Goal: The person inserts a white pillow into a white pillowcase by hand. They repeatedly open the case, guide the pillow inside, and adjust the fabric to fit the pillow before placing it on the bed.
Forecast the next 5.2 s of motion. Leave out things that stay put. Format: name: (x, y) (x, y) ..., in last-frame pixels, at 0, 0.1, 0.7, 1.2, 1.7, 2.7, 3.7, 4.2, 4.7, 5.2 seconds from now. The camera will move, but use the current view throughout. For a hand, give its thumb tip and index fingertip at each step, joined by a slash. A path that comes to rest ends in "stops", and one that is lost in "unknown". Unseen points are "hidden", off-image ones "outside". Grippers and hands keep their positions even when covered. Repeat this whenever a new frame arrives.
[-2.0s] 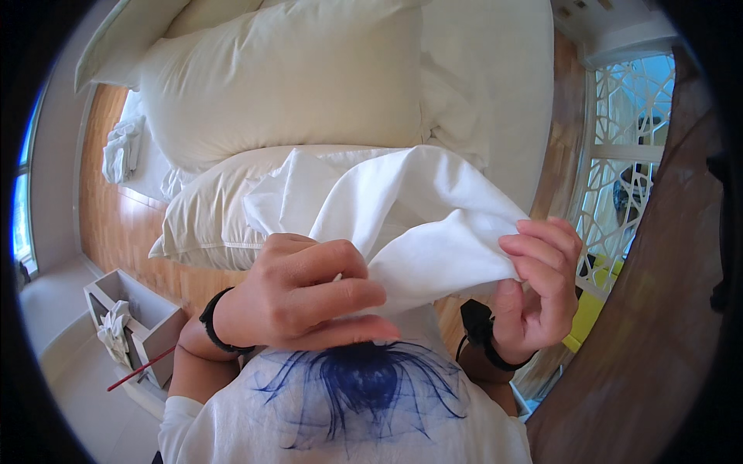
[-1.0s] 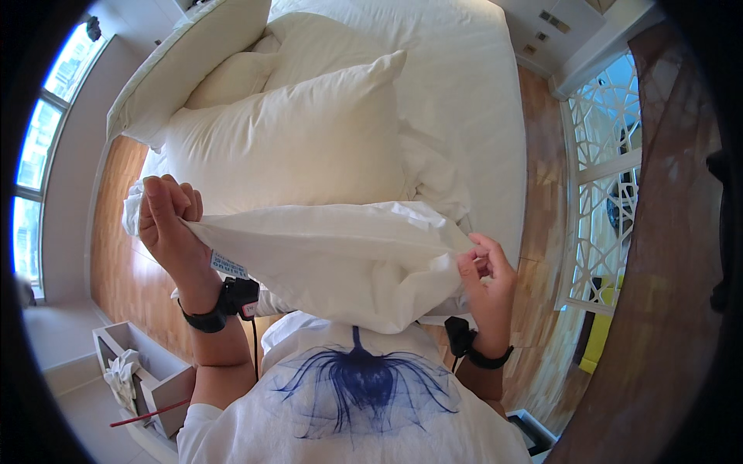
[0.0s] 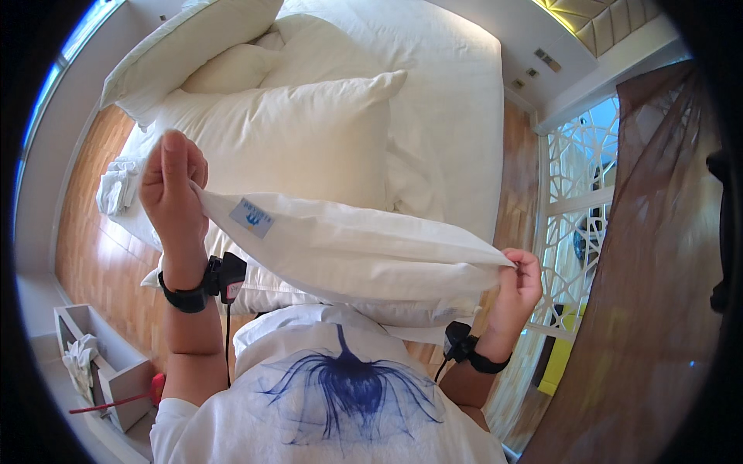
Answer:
white pillowcase: (354, 253) (359, 254) (350, 254) (343, 257) (348, 253) (295, 254) (314, 261) (350, 288) (345, 275) (345, 266)
left hand: (167, 136)/(189, 163) (186, 151)/(203, 172) (171, 172)/(182, 200) (175, 161)/(182, 195) (153, 171)/(166, 202) (171, 178)/(186, 197) (186, 285)/(181, 235) (155, 302)/(147, 273) (175, 263)/(163, 246) (189, 257)/(173, 242)
right hand: (503, 262)/(507, 253) (487, 266)/(498, 254) (474, 278)/(480, 259) (457, 301)/(459, 289) (508, 312)/(508, 310) (412, 323)/(403, 314) (492, 304)/(497, 297) (529, 369)/(533, 361) (468, 345)/(467, 327) (470, 328)/(484, 320)

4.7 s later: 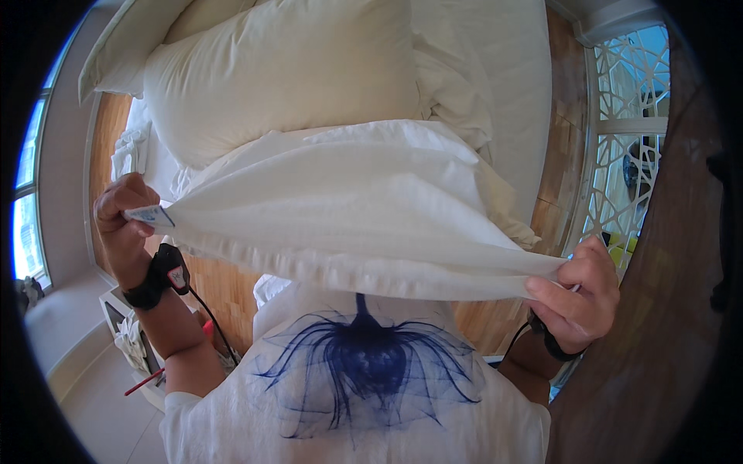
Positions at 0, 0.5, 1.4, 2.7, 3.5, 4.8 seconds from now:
white pillowcase: (354, 211) (355, 197) (370, 146) (349, 168) (353, 163) (379, 178)
left hand: (156, 234)/(146, 216) (176, 219)/(157, 207) (209, 179)/(169, 175) (370, 275)/(363, 248) (398, 273)/(402, 255) (293, 189)/(299, 174)
right hand: (524, 302)/(526, 284) (529, 281)/(548, 271) (603, 179)/(617, 164) (455, 274)/(484, 267) (460, 270)/(487, 269) (556, 327)/(578, 310)

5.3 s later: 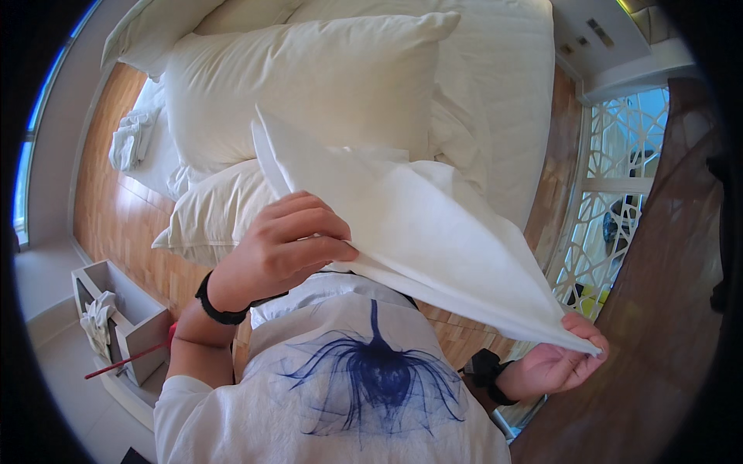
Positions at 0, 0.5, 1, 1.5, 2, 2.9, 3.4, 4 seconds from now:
white pillowcase: (412, 232) (403, 230) (395, 200) (393, 214) (398, 211) (431, 215) (438, 241) (423, 218)
left hand: (339, 262)/(344, 252) (330, 275)/(332, 264) (398, 296)/(406, 284) (307, 228)/(305, 220) (296, 227)/(295, 220) (304, 217)/(314, 213) (353, 228)/(356, 222) (357, 231)/(358, 223)
right hand: (590, 342)/(584, 336) (557, 310)/(556, 302) (415, 301)/(423, 283) (436, 297)/(445, 284) (446, 297)/(460, 284) (445, 279)/(457, 271) (484, 319)/(500, 314) (475, 302)/(492, 289)

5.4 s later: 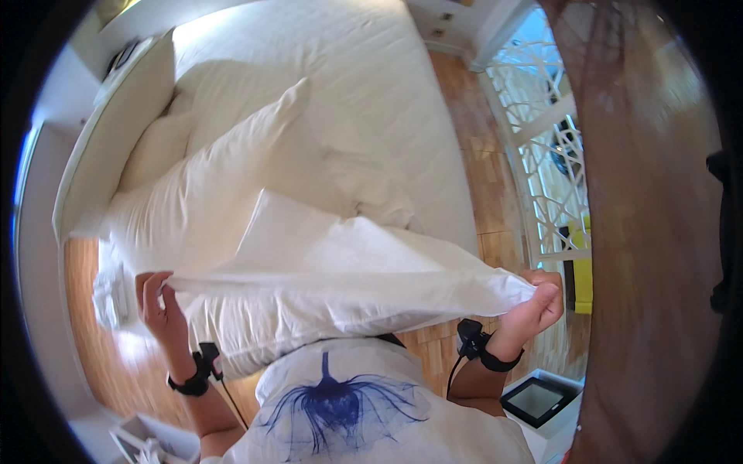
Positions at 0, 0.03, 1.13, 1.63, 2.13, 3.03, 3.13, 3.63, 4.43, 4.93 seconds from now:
white pillowcase: (348, 261) (347, 260) (300, 283) (286, 312) (296, 284) (262, 264) (261, 261) (271, 259) (299, 259) (294, 273)
left hand: (164, 288)/(166, 276) (165, 290)/(167, 279) (149, 333)/(143, 329) (184, 289)/(176, 281) (313, 340)/(294, 322) (315, 318)/(310, 289) (311, 313)/(307, 286) (288, 323)/(279, 283) (246, 291)/(231, 271) (253, 304)/(247, 292)
right hand: (535, 280)/(524, 285) (538, 278)/(524, 285) (472, 320)/(479, 320) (404, 336)/(399, 334) (352, 343)/(339, 338) (314, 313)/(310, 281) (316, 309)/(308, 275) (315, 244)/(329, 228) (372, 232)/(397, 219) (378, 247)/(400, 230)

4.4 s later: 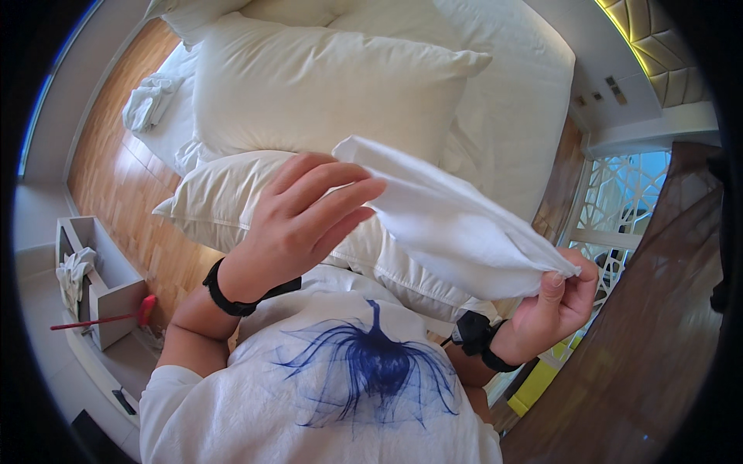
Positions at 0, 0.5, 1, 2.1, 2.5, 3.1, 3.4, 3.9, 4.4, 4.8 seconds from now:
white pillowcase: (447, 226) (437, 236) (419, 232) (439, 251) (429, 257) (384, 233) (357, 229) (343, 240) (341, 231) (341, 233)
left hand: (363, 213)/(377, 186) (341, 226)/(351, 211) (334, 237)/(325, 225) (340, 266)/(330, 254) (312, 236)/(299, 228) (312, 293)/(309, 256) (301, 314)/(301, 290) (253, 305)/(258, 289) (255, 287)/(260, 270) (235, 280)/(239, 264)
right hand: (552, 266)/(559, 264) (544, 279)/(550, 273) (517, 265)/(528, 263) (544, 288)/(551, 285) (541, 321)/(543, 307) (301, 309)/(308, 291) (382, 274)/(387, 250) (422, 290)/(430, 269) (445, 214)/(437, 200) (481, 265)/(481, 251)

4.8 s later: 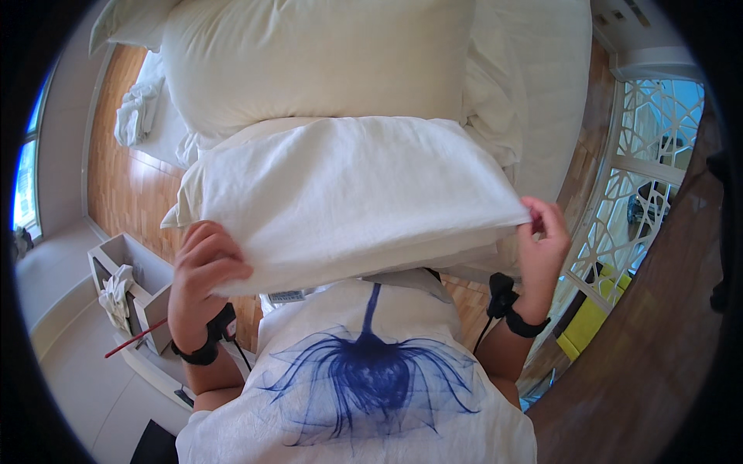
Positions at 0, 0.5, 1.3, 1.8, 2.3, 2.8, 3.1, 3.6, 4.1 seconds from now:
white pillowcase: (354, 203) (366, 197) (368, 203) (369, 204) (369, 208) (377, 207) (383, 200) (383, 200) (373, 198)
left hand: (242, 287)/(241, 270) (234, 253)/(237, 243) (296, 163)/(284, 131) (285, 148)/(275, 141) (336, 165)/(325, 147) (326, 154)/(326, 142) (363, 196)/(367, 153) (310, 195)/(305, 151) (274, 207)/(267, 191)
right hand: (526, 218)/(525, 202) (520, 225)/(527, 226) (469, 186)/(488, 183) (481, 198)/(486, 202) (481, 156)/(486, 155) (510, 173)/(511, 174) (478, 199)/(490, 165) (511, 231)/(524, 218) (486, 220)/(502, 192)

